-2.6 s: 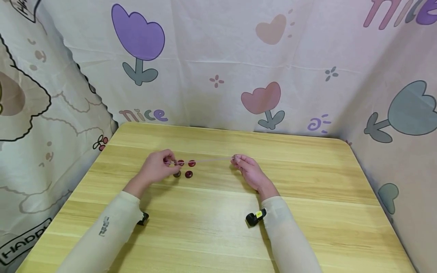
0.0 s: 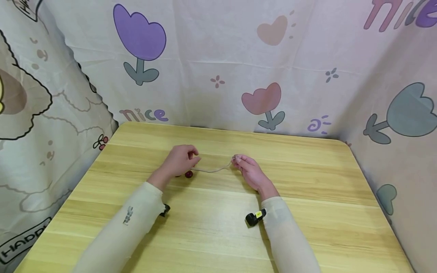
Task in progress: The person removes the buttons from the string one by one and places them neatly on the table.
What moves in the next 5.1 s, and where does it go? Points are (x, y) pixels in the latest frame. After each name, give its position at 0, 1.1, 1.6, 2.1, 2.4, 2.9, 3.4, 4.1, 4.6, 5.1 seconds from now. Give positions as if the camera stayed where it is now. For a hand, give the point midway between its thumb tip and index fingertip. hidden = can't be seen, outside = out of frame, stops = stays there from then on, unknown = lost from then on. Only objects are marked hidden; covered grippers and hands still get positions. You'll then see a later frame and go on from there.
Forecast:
thin string: (210, 171) hidden hidden (196, 169) (195, 169) (214, 165) (232, 161) (230, 160) (229, 160) (225, 159)
pale pink button: (234, 158) (233, 159) (234, 162) (232, 169) (232, 169) (226, 165) (229, 161) (225, 161) (218, 162) hidden
left hand: (194, 159) (227, 165) (228, 165) (224, 171) (222, 171) (219, 165) (222, 162) (224, 164) (218, 165) (205, 163)

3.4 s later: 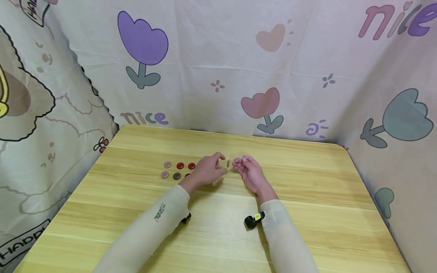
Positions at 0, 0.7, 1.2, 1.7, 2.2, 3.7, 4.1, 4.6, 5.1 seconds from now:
thin string: (231, 163) (230, 163) (228, 162) (225, 161) (219, 159) (235, 161) stops
pale pink button: (228, 164) (224, 163) (218, 165) hidden hidden hidden hidden hidden hidden
left hand: (222, 164) (224, 166) (217, 167) (204, 165) (190, 164) (167, 167) (175, 181) (177, 185) (181, 186)

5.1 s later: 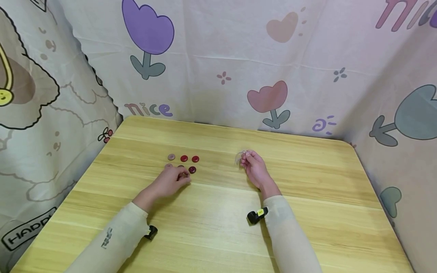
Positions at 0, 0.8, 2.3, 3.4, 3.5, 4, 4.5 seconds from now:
thin string: (238, 155) (238, 155) (238, 164) (236, 161) stops
left hand: (185, 180) (188, 181) (191, 146) (203, 115) (204, 114) stops
right hand: (242, 155) (242, 155) (255, 169) (244, 117) stops

